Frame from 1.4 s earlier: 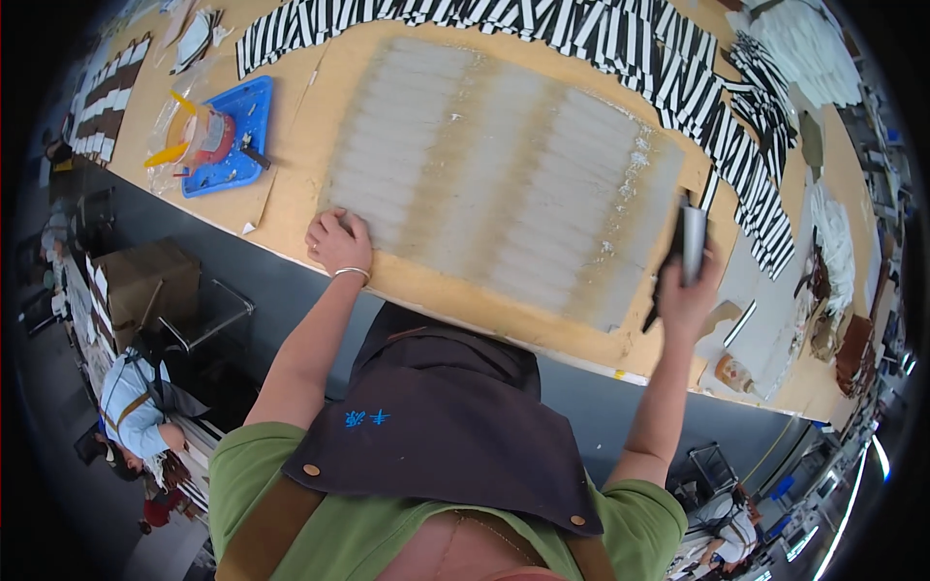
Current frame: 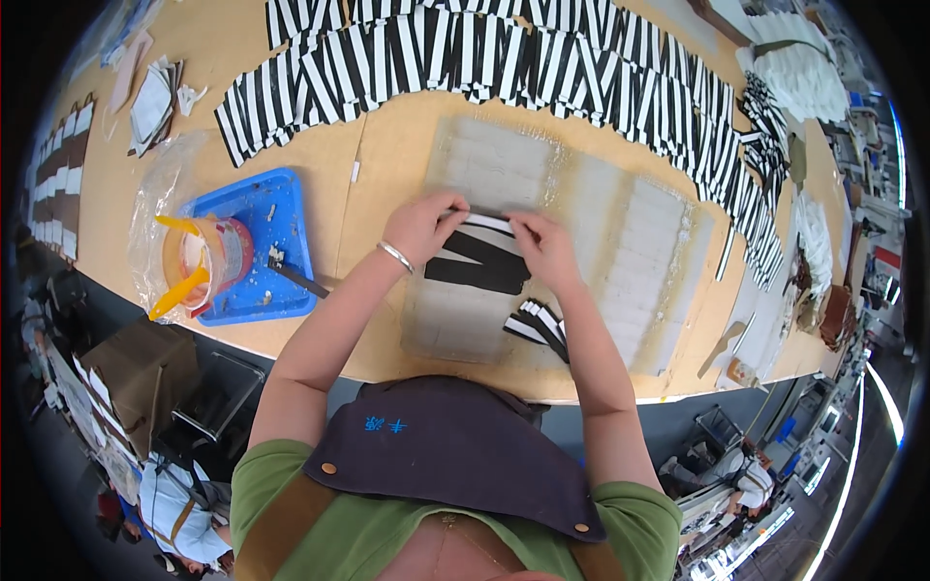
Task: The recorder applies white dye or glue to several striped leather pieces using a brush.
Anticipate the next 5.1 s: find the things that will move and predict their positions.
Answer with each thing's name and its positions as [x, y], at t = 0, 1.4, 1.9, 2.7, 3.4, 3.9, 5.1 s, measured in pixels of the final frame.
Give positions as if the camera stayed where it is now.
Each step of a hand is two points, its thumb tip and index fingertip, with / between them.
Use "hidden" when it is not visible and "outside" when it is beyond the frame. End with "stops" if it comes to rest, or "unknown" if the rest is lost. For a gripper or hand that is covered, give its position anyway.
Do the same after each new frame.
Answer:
black leather strip with white stripe: [488, 222] [503, 138] stops
black leather strip with white stripe: [482, 251] [487, 254] [496, 222] [500, 160] stops
black leather strip with white stripe: [472, 276] [472, 276] [472, 276] [472, 276] [478, 277] [477, 270] [484, 254]
left hand: [463, 214]/[459, 209] [458, 251]/[465, 238] [461, 221]/[464, 215] [466, 152]/[462, 147] [446, 293]/[453, 270] [450, 276]/[452, 267] [457, 258]/[459, 251]
right hand: [512, 228]/[510, 217] [502, 268]/[505, 253] [513, 241]/[521, 232] [532, 169]/[539, 167] [499, 298]/[501, 280] [507, 278]/[509, 273] [505, 266]/[509, 259]

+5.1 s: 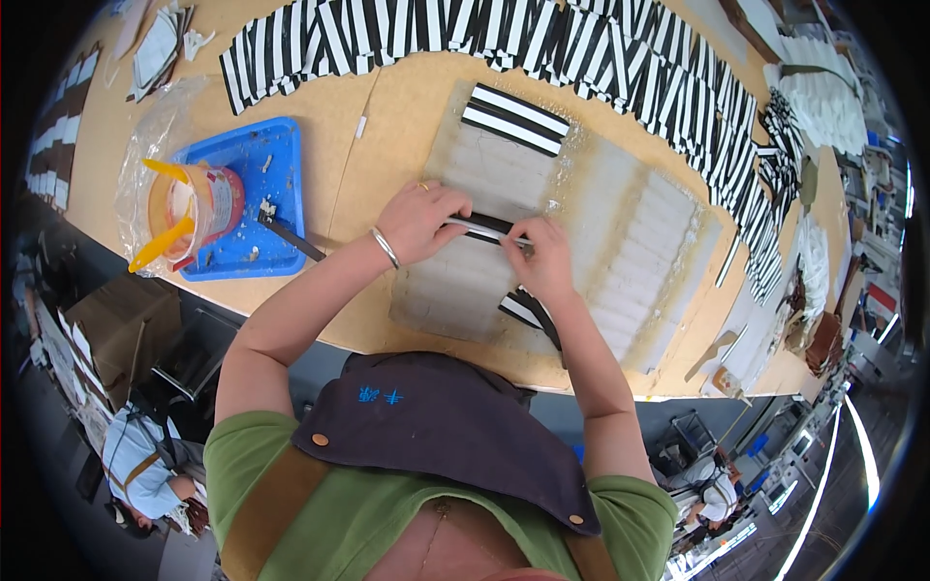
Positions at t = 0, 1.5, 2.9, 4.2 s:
black leather strip with white stripe: [487, 227] [505, 151] stops
black leather strip with white stripe: hidden [482, 229] [498, 171] [498, 171]
black leather strip with white stripe: hidden hidden [473, 230] [491, 193]
left hand: [458, 228]/[460, 221] [442, 231]/[447, 226] [433, 230]/[437, 219] [451, 179]/[450, 169]
right hand: [506, 242]/[512, 235] [506, 248]/[510, 241] [501, 247]/[511, 235] [527, 203]/[539, 201]

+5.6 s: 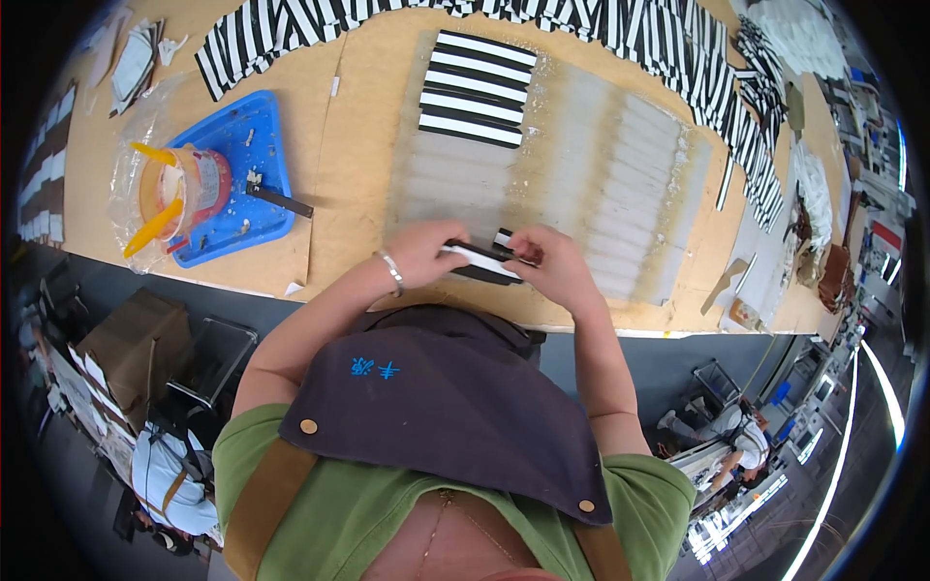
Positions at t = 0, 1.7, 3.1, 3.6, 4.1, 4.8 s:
black leather strip with white stripe: [484, 261] [471, 150] stops
black leather strip with white stripe: hidden [462, 234] [470, 171] [467, 171] stops
black leather strip with white stripe: hidden hidden [456, 229] [456, 229] [465, 236] [463, 194]
left hand: [460, 263]/[460, 246] [442, 145]/[431, 126] [441, 170]/[432, 155] [437, 169]/[426, 153] [440, 238]/[436, 224] [433, 193]/[424, 187]
right hand: [509, 265]/[515, 247] [502, 157]/[515, 148] [497, 179]/[507, 171] [497, 178]/[514, 169] [483, 244]/[491, 229] [495, 203]/[502, 198]

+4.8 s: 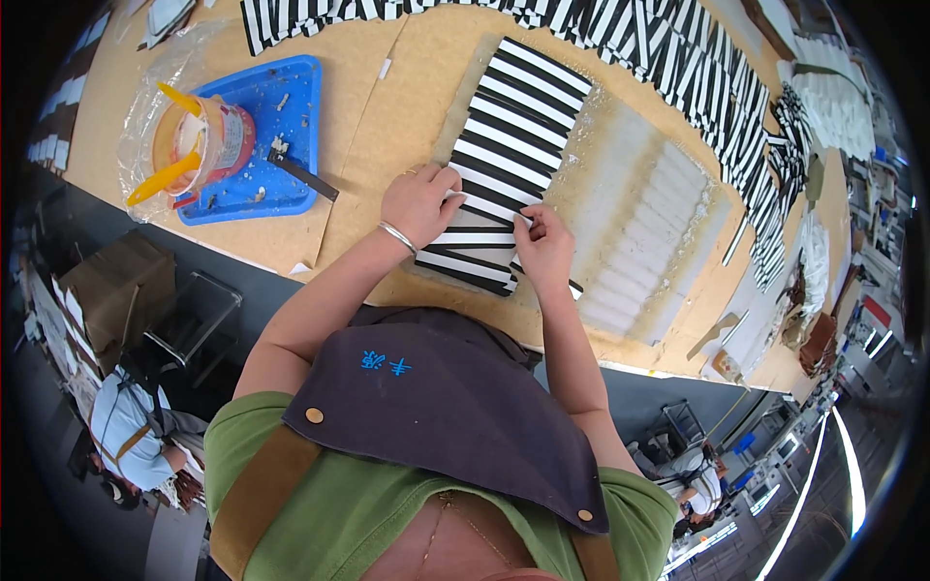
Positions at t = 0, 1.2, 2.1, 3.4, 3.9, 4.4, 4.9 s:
black leather strip with white stripe: [571, 288] [571, 288] [547, 273] [475, 243] stops
black leather strip with white stripe: hidden hidden [477, 268] [448, 290] [452, 300] [466, 261] [465, 264]
left hand: [460, 197]/[452, 190] [453, 218]/[448, 212] [451, 273]/[456, 255] [444, 233]/[442, 228] [433, 295]/[431, 283] [445, 249]/[436, 240] [439, 261]/[433, 248]
right hand: [518, 219]/[525, 215] [508, 239]/[518, 234] [555, 288]/[569, 276] [503, 246]/[517, 239] [471, 305]/[478, 295] [494, 259]/[506, 256] [492, 271]/[507, 264]

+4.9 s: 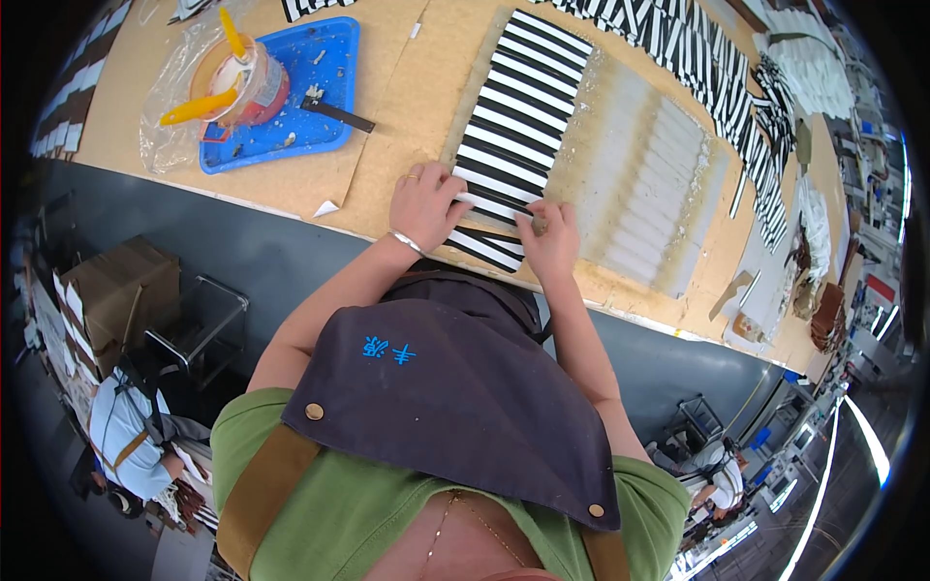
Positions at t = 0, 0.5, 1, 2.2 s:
black leather strip with white stripe: [484, 250] [487, 251] [614, 245] [491, 226]
black leather strip with white stripe: [500, 243] [487, 259] [628, 240] [623, 246]
left hand: [465, 210]/[459, 196] [460, 252]/[459, 238] [469, 248]/[483, 208] [461, 219]/[459, 209]
right hand: [516, 221]/[531, 213] [494, 264]/[507, 250] [621, 259]/[626, 261] [525, 235]/[538, 226]

